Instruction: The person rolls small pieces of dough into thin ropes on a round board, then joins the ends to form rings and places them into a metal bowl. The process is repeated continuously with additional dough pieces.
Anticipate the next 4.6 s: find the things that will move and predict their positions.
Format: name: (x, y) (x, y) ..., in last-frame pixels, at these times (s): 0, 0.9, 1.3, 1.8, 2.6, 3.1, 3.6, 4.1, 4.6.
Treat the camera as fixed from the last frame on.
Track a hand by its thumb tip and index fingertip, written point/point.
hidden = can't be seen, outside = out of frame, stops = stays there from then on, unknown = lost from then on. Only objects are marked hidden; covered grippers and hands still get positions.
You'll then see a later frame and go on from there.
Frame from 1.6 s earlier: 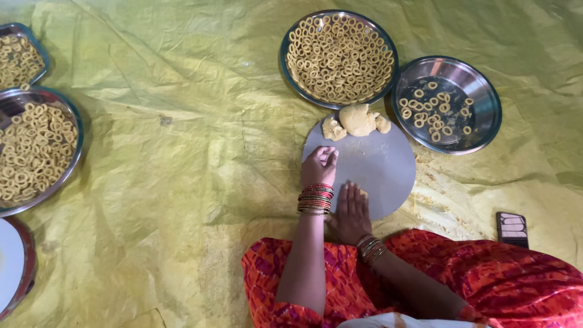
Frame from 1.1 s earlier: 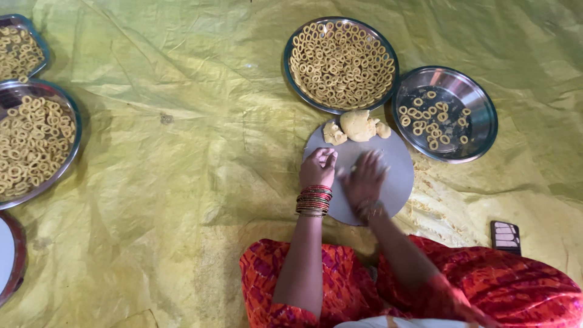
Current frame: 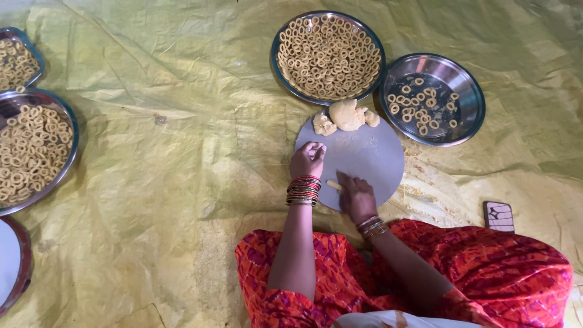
thin dough rope: (335, 186) (366, 176) (360, 173) (352, 168) (358, 163) (362, 160) (349, 176) (355, 174) (359, 161)
right hand: (342, 192)/(341, 177) (330, 188)/(349, 159) (346, 140)/(377, 126) (333, 181)/(357, 155) (356, 140)/(390, 125) (340, 172)/(367, 152) (334, 202)/(342, 172) (352, 190)/(354, 170) (331, 160)/(355, 138)

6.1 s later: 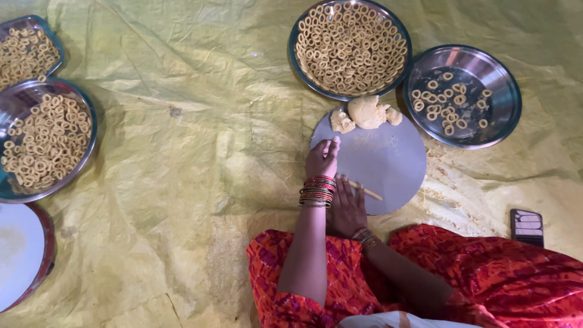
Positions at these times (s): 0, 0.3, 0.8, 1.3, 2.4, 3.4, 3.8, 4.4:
thin dough rope: (362, 189) (371, 168) (361, 184) (358, 186) (359, 181) (364, 164) (366, 173) (366, 175)
right hand: (325, 209)/(334, 181) (342, 154)/(365, 132) (334, 203)/(349, 173) (331, 206)/(342, 176) (373, 186)/(373, 184) (337, 183)/(346, 154) (333, 197)/(347, 167) (332, 198)/(351, 171)

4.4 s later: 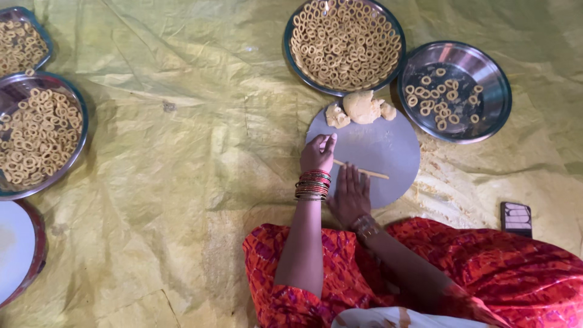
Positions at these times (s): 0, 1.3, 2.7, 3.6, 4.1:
right hand: (327, 193)/(346, 166) (340, 180)/(367, 154) (360, 180)/(383, 152) (365, 195)/(380, 163) (367, 204)/(383, 171)

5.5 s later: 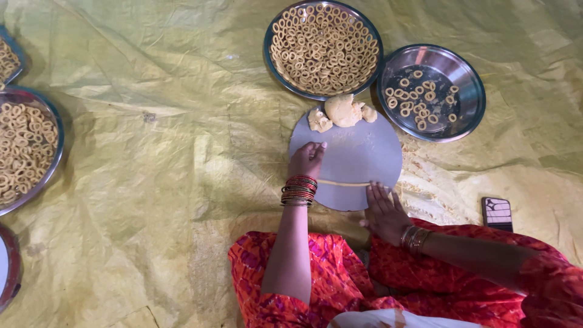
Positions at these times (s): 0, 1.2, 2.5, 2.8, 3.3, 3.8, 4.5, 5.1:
thin dough rope: (352, 185) (359, 139) (355, 165) (354, 176) (348, 182) (348, 190) (348, 176) (346, 169)
left hand: (324, 143)/(320, 150) (323, 140)/(319, 144) (319, 137)/(315, 139) (317, 133)/(314, 136) (285, 127)/(290, 122) (297, 126)/(301, 126) (295, 126)/(303, 128) (300, 126)/(305, 128)
right hand: (359, 219)/(369, 185) (344, 146)/(369, 125) (321, 182)/(329, 152) (321, 176)/(336, 145) (309, 198)/(317, 166) (310, 210)/(318, 179) (309, 184)/(314, 155) (305, 178)/(312, 149)

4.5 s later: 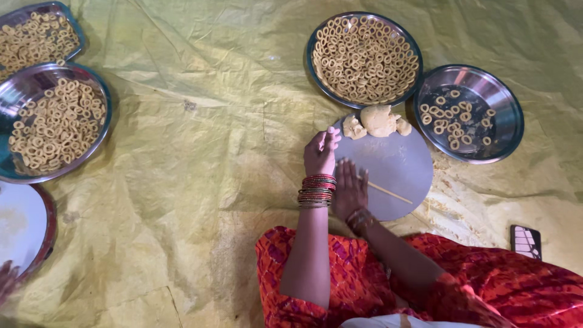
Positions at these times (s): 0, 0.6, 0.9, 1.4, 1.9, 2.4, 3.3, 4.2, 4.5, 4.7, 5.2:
right hand: (333, 188)/(342, 161) (329, 182)/(339, 154) (317, 191)/(324, 167) (316, 192)/(322, 168) (312, 196)/(316, 172) (313, 195)/(314, 170) (320, 183)/(329, 158) (334, 188)/(342, 156) (324, 199)/(335, 169) (332, 192)/(339, 161) (334, 205)/(347, 176)

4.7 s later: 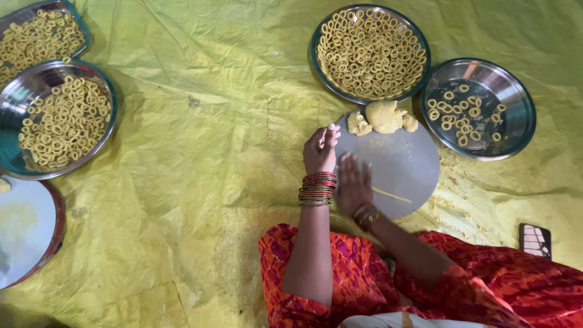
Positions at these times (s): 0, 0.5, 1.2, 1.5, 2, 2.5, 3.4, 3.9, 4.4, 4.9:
thin dough rope: (371, 188) (373, 187) (376, 182) (379, 171) (385, 169) (381, 178) (387, 170) (376, 184) (369, 193) (372, 184)
right hand: (335, 188)/(343, 158) (338, 201)/(351, 173) (344, 187)/(363, 160) (354, 168)/(381, 147) (366, 159)/(396, 142) (357, 181)/(385, 158) (371, 165)/(402, 149) (347, 181)/(371, 155) (335, 202)/(356, 174) (335, 193)/(345, 165)

